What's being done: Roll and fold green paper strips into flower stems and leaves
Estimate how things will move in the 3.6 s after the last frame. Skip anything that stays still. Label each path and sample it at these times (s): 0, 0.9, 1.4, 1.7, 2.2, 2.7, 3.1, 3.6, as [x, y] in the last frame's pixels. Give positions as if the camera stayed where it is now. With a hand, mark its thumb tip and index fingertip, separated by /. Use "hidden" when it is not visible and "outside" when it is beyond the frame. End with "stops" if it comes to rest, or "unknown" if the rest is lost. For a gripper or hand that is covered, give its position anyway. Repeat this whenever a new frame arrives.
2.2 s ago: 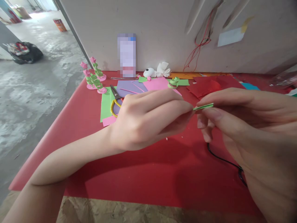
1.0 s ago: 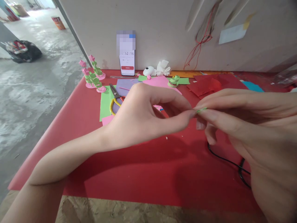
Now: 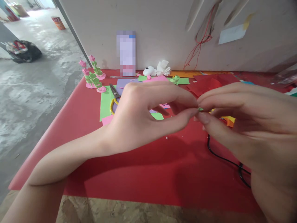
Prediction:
folded green paper strip: [200, 110] [193, 111] [198, 109] [202, 107] [184, 127] [184, 125] [209, 105] [212, 106]
left hand: [192, 110]/[199, 116] [172, 109]/[175, 115] [179, 109]/[179, 113] [190, 107]/[207, 113] [173, 105]/[217, 103] [176, 98]/[206, 106] [200, 115]/[205, 118] [193, 113]/[205, 112]

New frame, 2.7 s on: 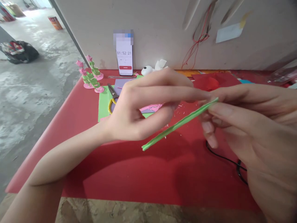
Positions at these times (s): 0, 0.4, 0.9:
folded green paper strip: [181, 123] [205, 103] [209, 104]
left hand: [173, 96]/[203, 104] [196, 113]/[201, 116] [191, 112]/[202, 110]
right hand: [202, 104]/[199, 104] [202, 103]/[200, 103] [195, 106]/[194, 105]

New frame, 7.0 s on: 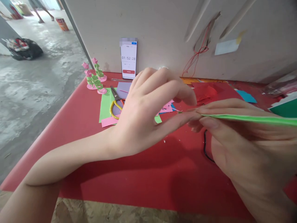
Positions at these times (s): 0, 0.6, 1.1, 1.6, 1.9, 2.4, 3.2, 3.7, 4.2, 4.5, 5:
folded green paper strip: hidden [245, 91] [223, 85] [214, 88] [221, 85] [185, 87] [175, 133] [180, 119] [178, 125] stops
left hand: [201, 112]/[192, 107] [189, 113]/[187, 124] [180, 106]/[184, 111] [181, 108]/[183, 112] [184, 107]/[184, 115] [184, 119]/[181, 128] [172, 133]/[172, 137] [175, 120]/[174, 127] [172, 127]/[172, 132] [173, 125]/[173, 130] [177, 127]/[174, 133]

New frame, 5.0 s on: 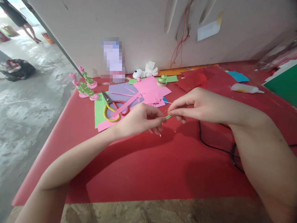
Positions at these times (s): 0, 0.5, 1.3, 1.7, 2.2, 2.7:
folded green paper strip: [168, 117] [165, 125] [166, 141] stops
yellow hot glue gun: [220, 111] [220, 111] [220, 111] [220, 111] [221, 112] [232, 105]
left hand: [166, 120]/[164, 126] [167, 125]/[166, 132] [165, 145]/[162, 149] [160, 147]/[158, 149] [162, 144]/[159, 148] [161, 143]/[159, 147]
right hand: [170, 113]/[176, 121] [171, 122]/[172, 126] [164, 140]/[161, 136] [164, 140]/[161, 138] [229, 115]/[228, 112] [225, 111]/[223, 109]

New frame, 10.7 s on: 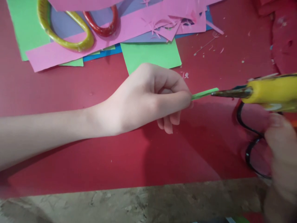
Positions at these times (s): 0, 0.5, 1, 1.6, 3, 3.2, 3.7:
left hand: [182, 99]/[179, 117] [182, 100]/[186, 114] unknown

